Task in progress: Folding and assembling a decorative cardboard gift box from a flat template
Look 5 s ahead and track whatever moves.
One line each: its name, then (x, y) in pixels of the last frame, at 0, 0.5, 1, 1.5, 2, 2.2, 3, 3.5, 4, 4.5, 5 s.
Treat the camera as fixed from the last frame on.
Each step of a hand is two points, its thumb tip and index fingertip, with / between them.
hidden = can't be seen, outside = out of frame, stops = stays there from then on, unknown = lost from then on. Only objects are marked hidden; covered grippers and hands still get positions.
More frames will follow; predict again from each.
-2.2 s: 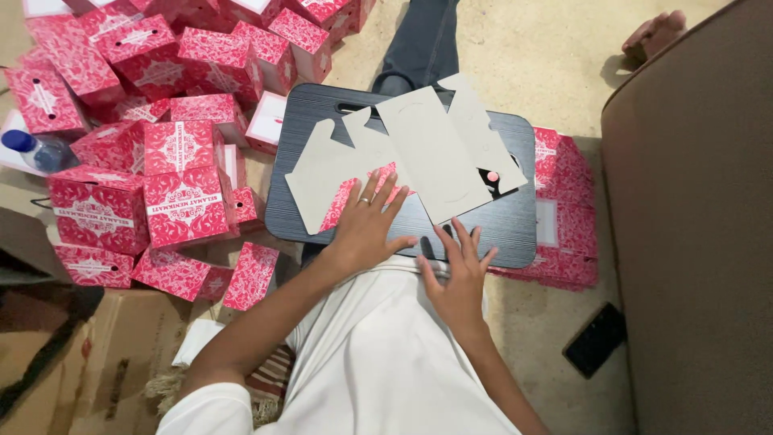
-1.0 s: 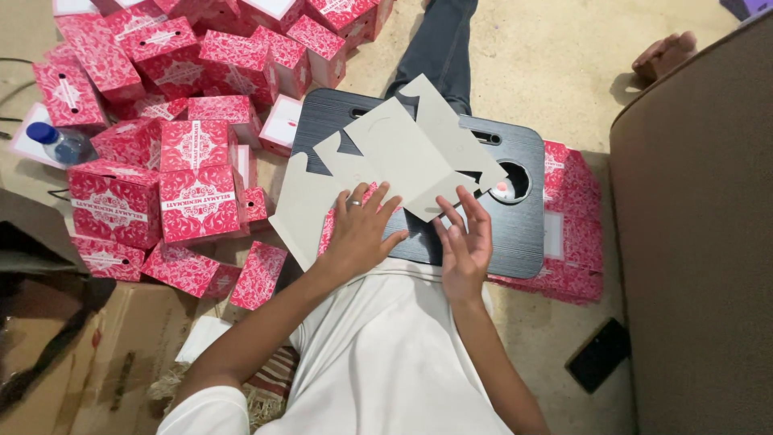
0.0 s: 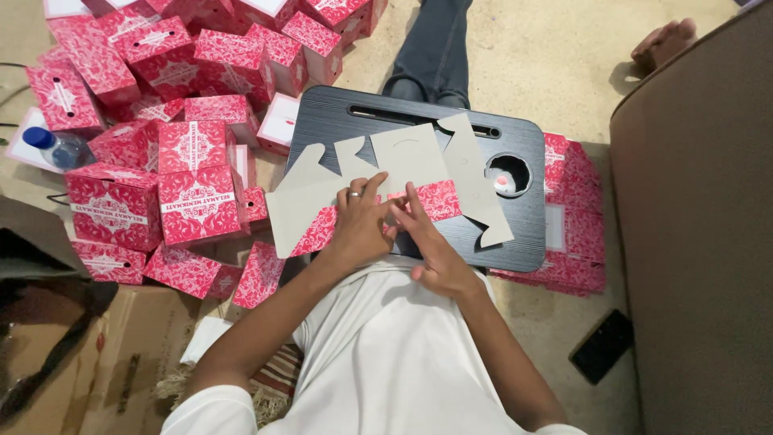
left hand: (393, 234)/(400, 206) (399, 229)/(399, 208) (417, 227)/(392, 213) (412, 236)/(394, 216) stops
right hand: (415, 286)/(391, 207) (412, 261)/(416, 190) (444, 321)/(432, 297) (481, 299)/(471, 265) (446, 293)/(442, 251) (460, 266)/(448, 250) (487, 264)/(475, 245) (469, 264)/(456, 247) (465, 257)/(453, 244) (489, 256)/(476, 247) (488, 251)/(474, 245)

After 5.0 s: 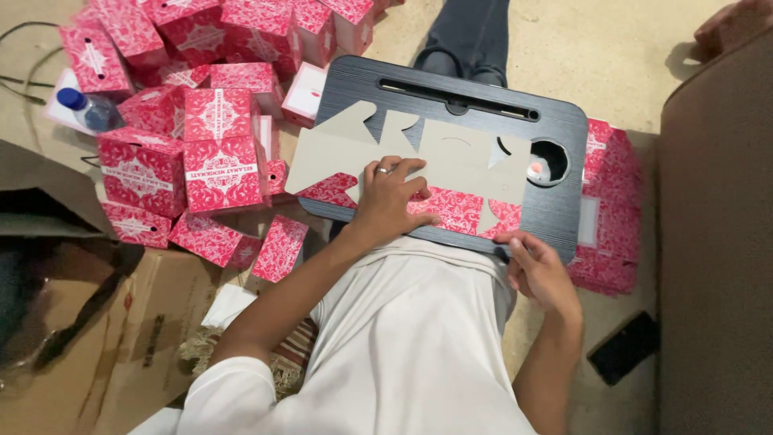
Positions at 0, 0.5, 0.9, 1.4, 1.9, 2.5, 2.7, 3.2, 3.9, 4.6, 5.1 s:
pink patterned cardboard box template: (408, 169) (413, 175) (415, 176) (460, 151) (523, 168) (513, 156) (510, 152) (502, 139) (508, 151) (501, 153) (486, 159)
left hand: (440, 221)/(425, 196) (428, 232)/(432, 195) (339, 212)/(344, 163) (358, 194)/(354, 193) (430, 204)/(426, 204) (439, 196)/(436, 216) (436, 195)/(432, 218) (438, 198)/(432, 223) (423, 187)/(441, 215) (432, 193)/(433, 218) (433, 194)/(437, 217)
right hand: (516, 240)/(502, 233) (528, 243)/(529, 237) (512, 249)/(516, 249) (590, 207)/(608, 194) (441, 220)/(438, 209) (444, 195)/(449, 214) (442, 197)/(449, 214) (486, 181)/(445, 206) (470, 179)/(452, 214) (464, 187)/(464, 224) (479, 188)/(451, 218)

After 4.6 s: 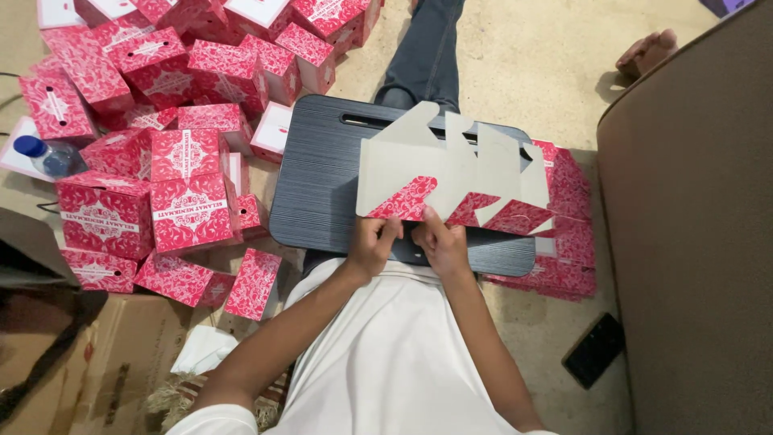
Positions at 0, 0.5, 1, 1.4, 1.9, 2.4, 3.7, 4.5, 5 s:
pink patterned cardboard box template: (457, 174) (444, 180) (405, 172) (413, 180) (422, 184) (422, 185) (424, 191) (397, 178) (389, 166)
left hand: (397, 215)/(400, 238) (399, 215)/(404, 237) (416, 220)/(412, 238) (411, 225)/(407, 245) (425, 227)/(419, 238) (404, 226)/(403, 231) (417, 241)/(411, 255) (397, 218)/(386, 237) (400, 217)/(402, 244)
right hand: (427, 208)/(431, 242) (441, 208)/(418, 237) (412, 218)/(418, 252) (434, 207)/(420, 248) (442, 219)/(442, 250) (457, 218)/(433, 245) (438, 216)/(423, 238) (439, 225)/(425, 227) (432, 213)/(409, 241)

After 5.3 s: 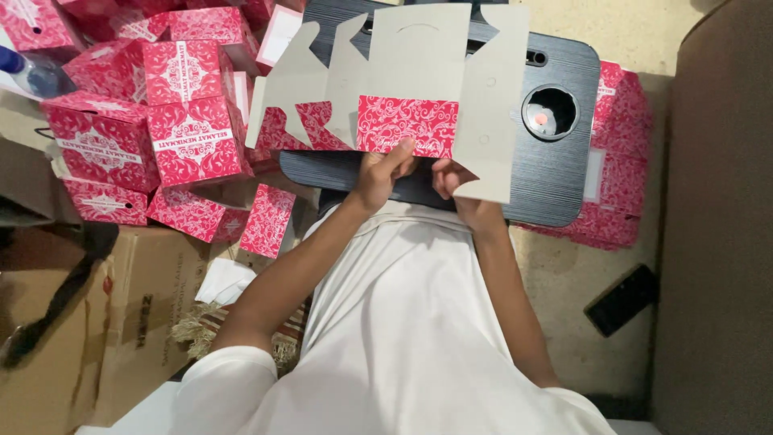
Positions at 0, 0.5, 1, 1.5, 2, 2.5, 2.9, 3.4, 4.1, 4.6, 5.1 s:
pink patterned cardboard box template: (393, 91) (405, 96) (393, 91) (405, 83) (424, 74) (466, 81) (458, 72) (459, 68) (461, 73) (465, 70) (471, 72)
left hand: (410, 138)/(405, 174) (430, 155)/(418, 186) (423, 150)/(412, 180) (394, 125)/(411, 152) (422, 150)/(432, 137) (416, 146)/(394, 92) (403, 157)/(423, 119) (439, 168)/(425, 108) (433, 165)/(437, 136) (425, 157)/(435, 117) (426, 158)/(423, 116)
right hand: (451, 179)/(431, 159) (504, 149)/(463, 185) (501, 136)/(483, 151) (448, 174)/(432, 182) (493, 142)/(463, 151) (470, 162)/(481, 149) (445, 175)/(451, 147) (430, 180)/(441, 158) (448, 171)/(447, 163) (434, 175)/(438, 183) (446, 167)/(444, 167)

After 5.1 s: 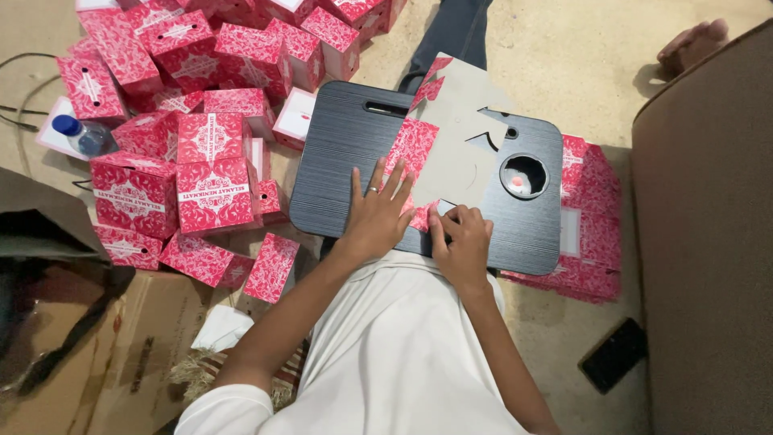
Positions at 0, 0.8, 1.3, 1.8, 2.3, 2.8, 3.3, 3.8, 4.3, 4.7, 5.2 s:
pink patterned cardboard box template: (449, 143) (461, 160) (462, 171) (454, 164) (453, 166) (443, 177) (418, 186) stops
left hand: (414, 211)/(411, 176) (389, 228)/(408, 191) (384, 232)/(419, 186) (388, 233)/(416, 212) (406, 238)/(426, 212) (462, 249)/(439, 196) (423, 222)/(424, 191) (435, 252)/(428, 197) (435, 252)/(429, 199) (436, 250)/(427, 201) (432, 215)/(427, 172)
right hand: (431, 219)/(430, 219) (437, 233)/(453, 202) (402, 254)/(408, 212) (423, 224)/(442, 185) (420, 226)/(452, 191) (421, 252)/(424, 212) (420, 288)/(428, 232) (438, 262)/(451, 208) (443, 269)/(447, 214) (454, 244)/(453, 212) (441, 221)/(468, 176)

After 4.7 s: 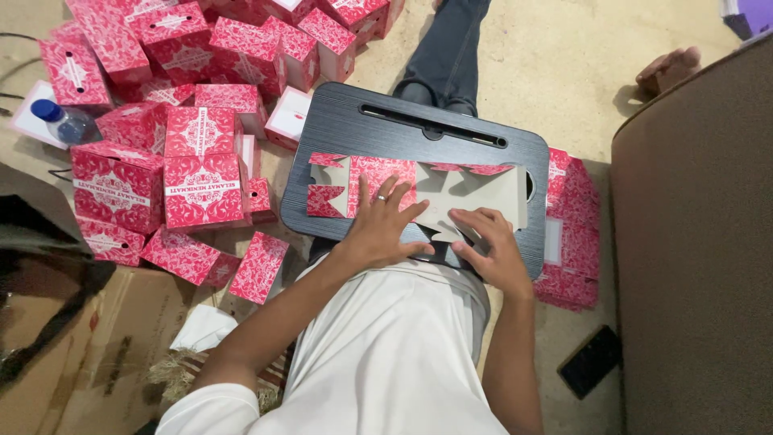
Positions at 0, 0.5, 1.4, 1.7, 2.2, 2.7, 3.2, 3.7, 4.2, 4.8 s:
pink patterned cardboard box template: (418, 193) (419, 191) (417, 191) (422, 199) (419, 201) (419, 202) (430, 212) (473, 210) (478, 179) (495, 175)
left hand: (433, 253)/(425, 204) (429, 218)/(427, 175) (424, 219)/(435, 201) (423, 226)/(432, 216) (425, 231)/(438, 220) (426, 230)/(438, 220) (419, 260)/(449, 226) (353, 226)/(350, 224) (384, 240)/(390, 218) (424, 215)/(417, 217)
right hand: (451, 247)/(451, 216) (437, 224)/(465, 181) (451, 234)/(459, 193) (479, 278)/(500, 224) (478, 231)/(510, 205) (495, 246)/(544, 212) (527, 244)/(539, 237) (586, 218)/(580, 226) (542, 228)/(542, 220) (430, 211)/(426, 228)

